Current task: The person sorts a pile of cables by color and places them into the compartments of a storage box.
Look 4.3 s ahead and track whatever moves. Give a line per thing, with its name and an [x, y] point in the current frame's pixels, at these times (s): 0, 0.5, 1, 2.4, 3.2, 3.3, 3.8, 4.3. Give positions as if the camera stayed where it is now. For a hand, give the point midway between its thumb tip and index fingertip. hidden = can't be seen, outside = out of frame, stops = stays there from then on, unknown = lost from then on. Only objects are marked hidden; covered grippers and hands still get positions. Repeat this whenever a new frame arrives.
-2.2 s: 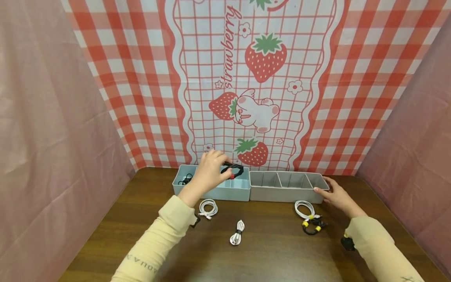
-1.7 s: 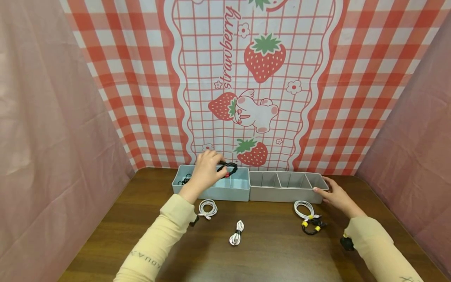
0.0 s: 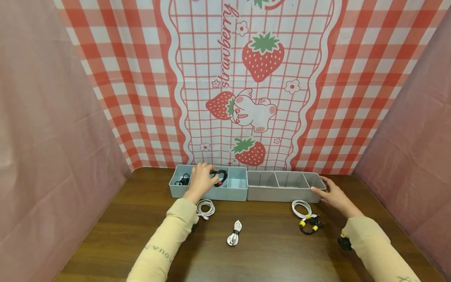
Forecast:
left hand: [221, 173] [223, 175] [225, 176] [239, 178] [262, 185] [266, 187] [282, 198] [292, 205]

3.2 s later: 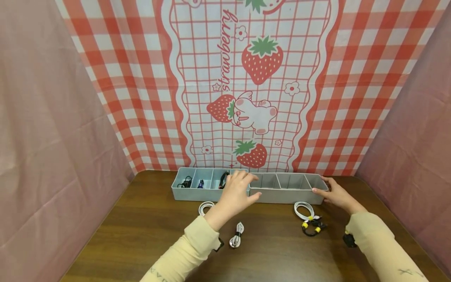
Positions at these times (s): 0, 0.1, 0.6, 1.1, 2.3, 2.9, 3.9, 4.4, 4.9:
black coiled cable with yellow ties: [312, 227] [312, 227] [312, 227] [312, 227] [312, 227] [313, 227] [302, 233] [299, 231] [291, 230]
left hand: [263, 186] [267, 188] [283, 199] [293, 206] [306, 223] [307, 235] [297, 238] [297, 234] [291, 225]

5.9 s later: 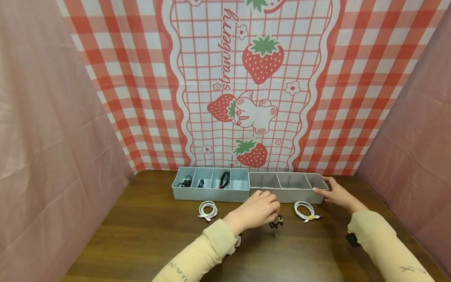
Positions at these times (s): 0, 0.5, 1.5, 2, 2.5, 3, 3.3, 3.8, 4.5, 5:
black coiled cable with yellow ties: [276, 221] [271, 213] [260, 196] [251, 186] [241, 180] [238, 178] [237, 180] [240, 185] [240, 186] [234, 187]
left hand: [280, 213] [274, 205] [263, 188] [254, 180] [244, 172] [242, 172] [241, 174] [244, 178] [243, 180] [240, 174]

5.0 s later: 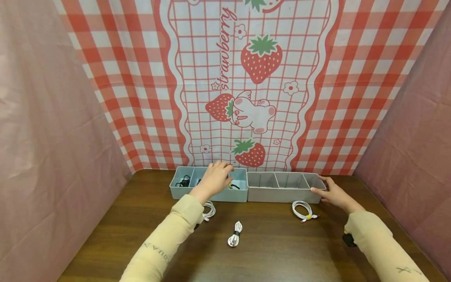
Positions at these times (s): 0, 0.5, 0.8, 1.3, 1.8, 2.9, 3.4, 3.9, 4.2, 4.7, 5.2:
left hand: [238, 174] [224, 169] [212, 168] [197, 171] [184, 174] [183, 178] stops
right hand: [318, 182] [319, 182] [318, 182] [318, 182] [318, 182] [319, 182] [318, 183] [320, 181] [324, 183] [321, 189] [316, 200]

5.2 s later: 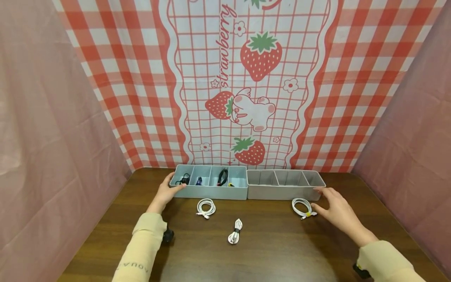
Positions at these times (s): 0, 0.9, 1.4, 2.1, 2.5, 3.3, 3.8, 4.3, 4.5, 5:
white coiled cable with yellow tie: [302, 208] [302, 207] [302, 207] [302, 206] [302, 207] [298, 197] [293, 189] [289, 181] [288, 178] [284, 174]
right hand: [316, 197] [310, 214] [311, 214] [311, 209] [311, 206] [307, 194] [302, 186] [298, 178] [297, 175] [293, 171]

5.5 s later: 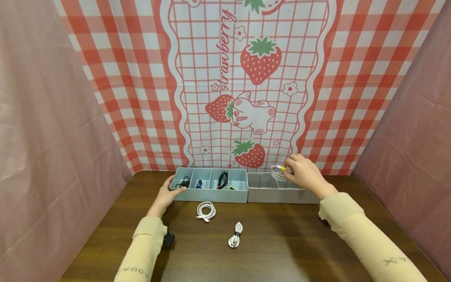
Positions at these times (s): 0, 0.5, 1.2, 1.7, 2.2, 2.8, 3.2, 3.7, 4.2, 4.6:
white coiled cable with yellow tie: [280, 174] [275, 174] [269, 180] [269, 183] [268, 183] [256, 186] stops
right hand: [287, 170] [282, 172] [275, 178] [275, 181] [274, 183] [276, 180] [275, 179] [272, 183] [265, 190] [257, 200]

